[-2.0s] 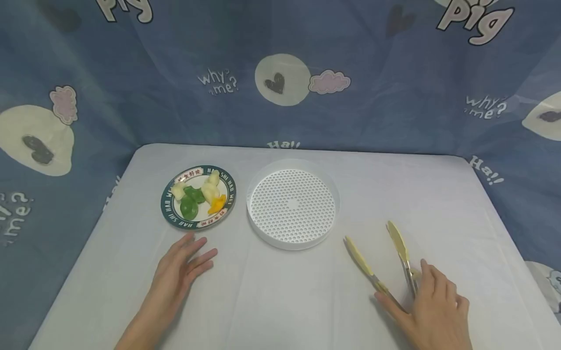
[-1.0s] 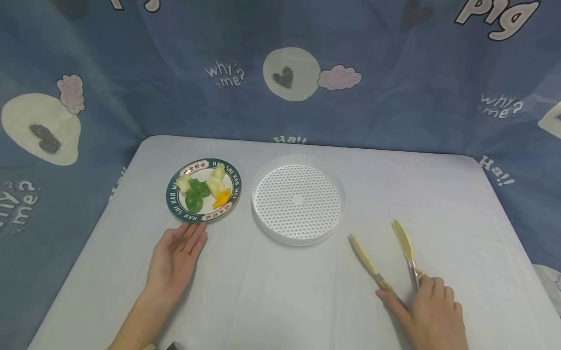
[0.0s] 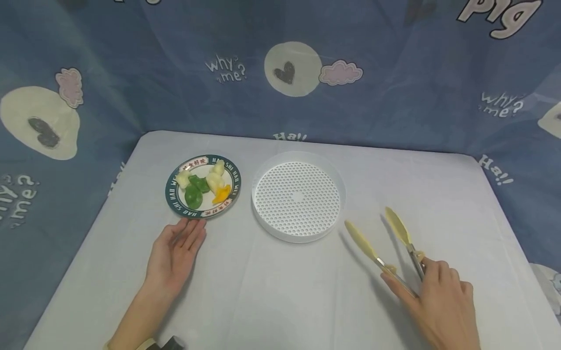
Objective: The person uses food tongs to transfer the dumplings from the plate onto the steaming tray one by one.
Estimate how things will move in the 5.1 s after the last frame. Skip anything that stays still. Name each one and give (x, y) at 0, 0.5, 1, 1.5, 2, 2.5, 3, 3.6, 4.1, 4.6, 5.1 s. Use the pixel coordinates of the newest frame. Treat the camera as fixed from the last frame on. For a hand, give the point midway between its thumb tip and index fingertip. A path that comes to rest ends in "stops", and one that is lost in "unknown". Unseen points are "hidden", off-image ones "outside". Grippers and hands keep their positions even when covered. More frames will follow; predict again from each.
yellow-tipped metal tongs: (380, 262) (369, 252) (354, 247) (336, 240) (315, 242) (296, 239) (286, 236) (264, 233) (244, 228) (236, 217) (234, 214)
right hand: (395, 270) (383, 259) (368, 249) (351, 241) (332, 241) (311, 233) (298, 229) (274, 227) (255, 222) (246, 213) (243, 209)

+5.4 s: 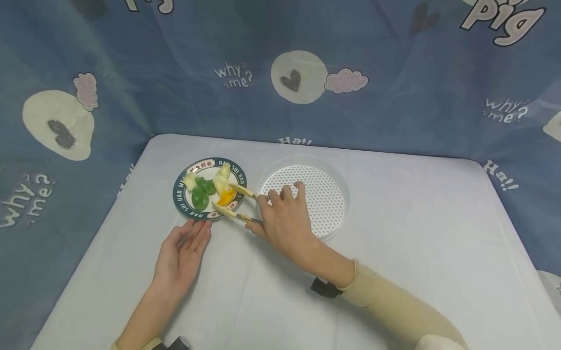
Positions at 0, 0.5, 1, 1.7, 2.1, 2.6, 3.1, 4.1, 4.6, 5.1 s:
yellow-tipped metal tongs: (240, 217) (239, 220) (239, 224) (248, 228) (277, 219) (290, 217) (290, 216) (255, 225) (236, 205) (234, 205)
orange-yellow dumpling: (228, 197) (226, 201) (225, 204) (230, 206) (258, 195) (272, 193) (273, 193) (281, 212) stops
right hand: (248, 213) (248, 217) (248, 221) (257, 225) (287, 219) (297, 216) (298, 214) (266, 221) (246, 203) (241, 203)

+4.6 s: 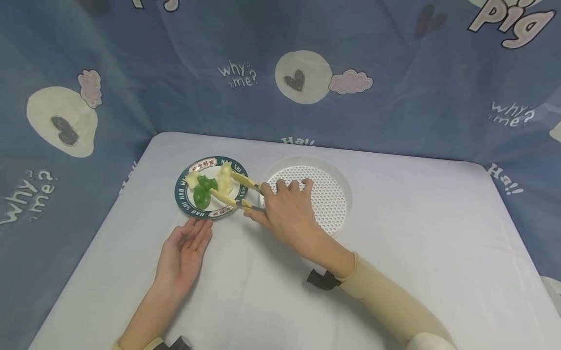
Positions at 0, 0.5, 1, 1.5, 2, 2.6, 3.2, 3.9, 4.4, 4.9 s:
yellow-tipped metal tongs: (238, 204) (237, 205) (240, 208) (253, 209) (295, 196) (304, 199) (284, 207) (229, 215) (222, 215) (224, 214)
white dumpling: (225, 183) (223, 183) (222, 191) (232, 187) (273, 169) (285, 171) (295, 176) stops
right hand: (249, 202) (244, 202) (246, 210) (260, 210) (302, 203) (312, 206) (291, 206) (239, 212) (230, 210) (231, 212)

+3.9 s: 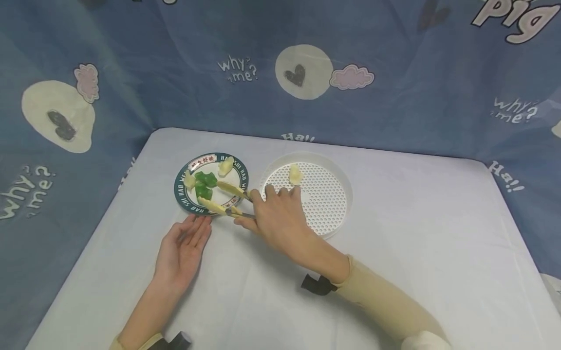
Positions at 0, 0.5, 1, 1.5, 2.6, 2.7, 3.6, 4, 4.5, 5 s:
yellow-tipped metal tongs: (229, 212) (222, 211) (223, 210) (237, 210) (300, 203) (298, 203) (266, 205) (248, 197) (242, 187) (237, 186)
green dumpling: (203, 193) (203, 193) (204, 193) (215, 190) (275, 175) (273, 177) (269, 198) stops
right hand: (238, 209) (230, 207) (231, 209) (245, 210) (307, 206) (305, 206) (276, 202) (258, 192) (251, 182) (244, 179)

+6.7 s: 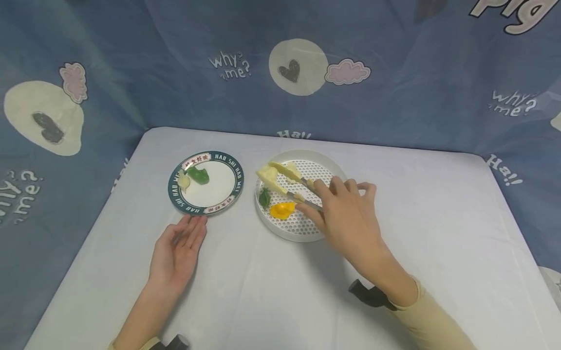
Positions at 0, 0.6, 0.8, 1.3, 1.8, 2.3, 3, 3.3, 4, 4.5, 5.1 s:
yellow-tipped metal tongs: (290, 195) (299, 196) (299, 196) (298, 195) (292, 200) (270, 199) (229, 201) (223, 198) (216, 190) (225, 200) (258, 199)
white dumpling: (268, 173) (279, 174) (280, 176) (283, 177) (271, 187) stops
green dumpling: (198, 175) (198, 175) (198, 175) (198, 175) (198, 175) (198, 175) (198, 175) (198, 175) (198, 175) (203, 185) (231, 179)
right hand: (298, 200) (307, 201) (306, 201) (305, 199) (299, 199) (279, 200) (238, 199) (232, 193) (221, 187) (229, 196) (265, 199)

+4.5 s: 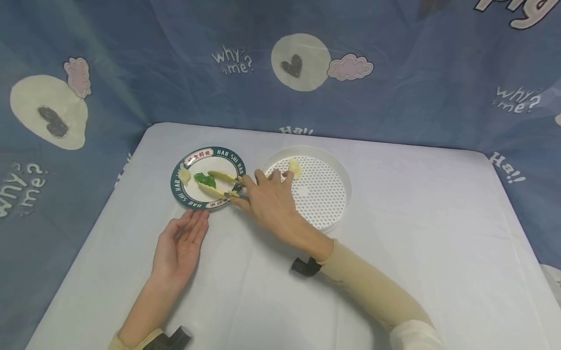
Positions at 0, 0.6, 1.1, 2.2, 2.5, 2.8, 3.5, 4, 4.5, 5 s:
yellow-tipped metal tongs: (227, 195) (260, 194) (293, 182) (291, 186) (290, 185) (279, 189) (232, 189) (213, 195) (205, 193) (206, 190)
green dumpling: (205, 180) (233, 174) (266, 159) (285, 172) stops
right hand: (231, 191) (267, 195) (300, 183) (300, 184) (298, 184) (288, 187) (242, 185) (220, 187) (212, 185) (209, 185)

